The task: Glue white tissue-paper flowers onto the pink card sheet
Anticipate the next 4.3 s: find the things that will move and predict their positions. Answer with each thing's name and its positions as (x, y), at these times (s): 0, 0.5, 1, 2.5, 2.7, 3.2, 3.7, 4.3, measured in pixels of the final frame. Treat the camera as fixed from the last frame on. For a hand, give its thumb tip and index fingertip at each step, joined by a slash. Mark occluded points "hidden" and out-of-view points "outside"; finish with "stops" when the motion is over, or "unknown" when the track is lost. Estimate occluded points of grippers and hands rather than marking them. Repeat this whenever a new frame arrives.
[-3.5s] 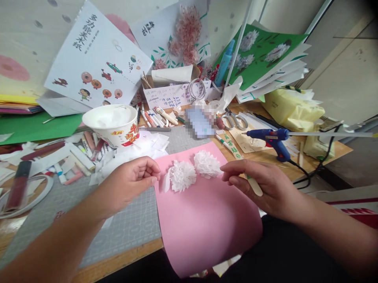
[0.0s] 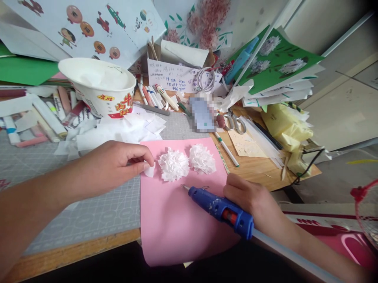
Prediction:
blue hot glue gun: (221, 210) (230, 216) (225, 217) (226, 209) (229, 209) (233, 213) (234, 222) (231, 211)
right hand: (226, 199)/(234, 213) (228, 205)/(240, 218) (227, 204)/(237, 218) (229, 203)/(229, 209) (231, 200)/(243, 211) (233, 202)/(247, 215) (232, 207)/(245, 221) (229, 204)/(238, 211)

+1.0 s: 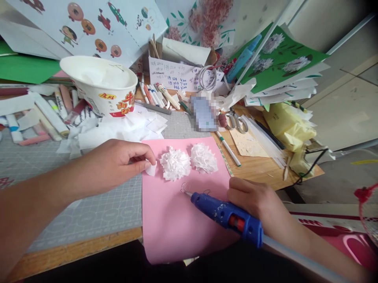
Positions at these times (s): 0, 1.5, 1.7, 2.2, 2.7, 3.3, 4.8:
blue hot glue gun: (227, 216) (228, 208) (231, 209) (235, 213) (236, 222) (233, 211) (234, 218)
right hand: (229, 204)/(239, 218) (230, 203)/(231, 209) (233, 199)/(245, 211) (235, 202)/(249, 215) (234, 207)/(246, 221) (231, 204)/(240, 210) (232, 205)/(245, 218)

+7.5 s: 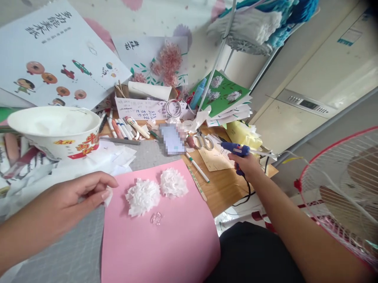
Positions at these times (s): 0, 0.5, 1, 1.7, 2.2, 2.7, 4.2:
wooden tweezers with green print: (197, 182) (197, 182) (197, 182) (204, 183) (277, 186) (226, 195) (179, 185)
small white tissue petal: (108, 197) (109, 197) (109, 197) (111, 204) (111, 206) (110, 207) (157, 200)
right hand: (227, 154)/(228, 155) (228, 176)/(231, 181) (209, 192)/(198, 184) (217, 190)/(203, 183) (264, 188)/(260, 184) (219, 189)/(221, 205) (143, 214)/(166, 207)

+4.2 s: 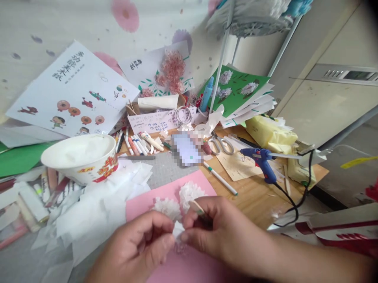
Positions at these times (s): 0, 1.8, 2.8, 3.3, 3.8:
wooden tweezers with green print: (201, 213) outside (281, 194) (235, 206) (316, 223)
small white tissue petal: (178, 232) (168, 219) hidden hidden (189, 244)
right hand: (163, 256)/(189, 239) outside (255, 190)/(257, 202) (229, 203)/(235, 210) (289, 216)/(305, 222)

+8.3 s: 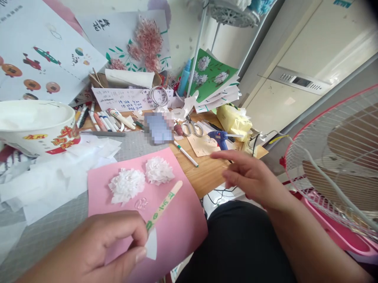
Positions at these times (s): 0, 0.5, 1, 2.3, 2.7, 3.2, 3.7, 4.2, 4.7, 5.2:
wooden tweezers with green print: hidden hidden hidden (160, 175) (156, 177) (160, 173) (159, 175) (160, 174) (169, 166) (164, 179)
small white tissue petal: hidden hidden hidden (148, 194) (148, 199) (147, 199) (147, 202) (145, 199) (142, 199) (142, 199)
right hand: (219, 171)/(209, 158) (214, 170)/(215, 177) (180, 197)/(165, 167) (146, 175)/(156, 186) (143, 173)/(155, 185) (152, 168)/(158, 180) (153, 169)/(159, 179) (153, 169)/(157, 178) (166, 158)/(169, 169) (157, 177)/(160, 190)

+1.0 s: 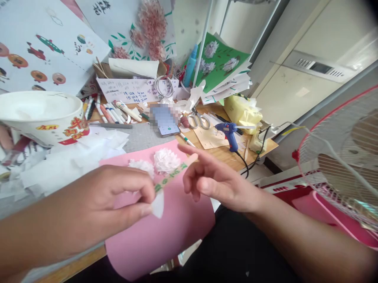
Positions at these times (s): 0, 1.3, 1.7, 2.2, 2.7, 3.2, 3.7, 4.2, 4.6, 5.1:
wooden tweezers with green print: hidden (169, 166) (166, 168) (169, 165) (167, 166) (168, 165) (177, 157) (173, 170) (173, 168) (172, 166)
small white tissue petal: hidden (156, 184) (157, 189) (156, 189) (156, 192) (154, 189) (151, 189) (151, 189) (151, 189) hidden
second small white tissue petal: hidden hidden hidden hidden hidden hidden hidden (74, 165) (73, 159) (159, 184)
right hand: (193, 188)/(175, 158) (156, 165)/(166, 177) (152, 163)/(165, 176) (161, 159)/(168, 171) (161, 160)/(168, 170) (162, 160)/(165, 170) (175, 150)/(178, 160) (166, 167)/(169, 180) (167, 163)/(172, 175) (162, 161)/(167, 170)

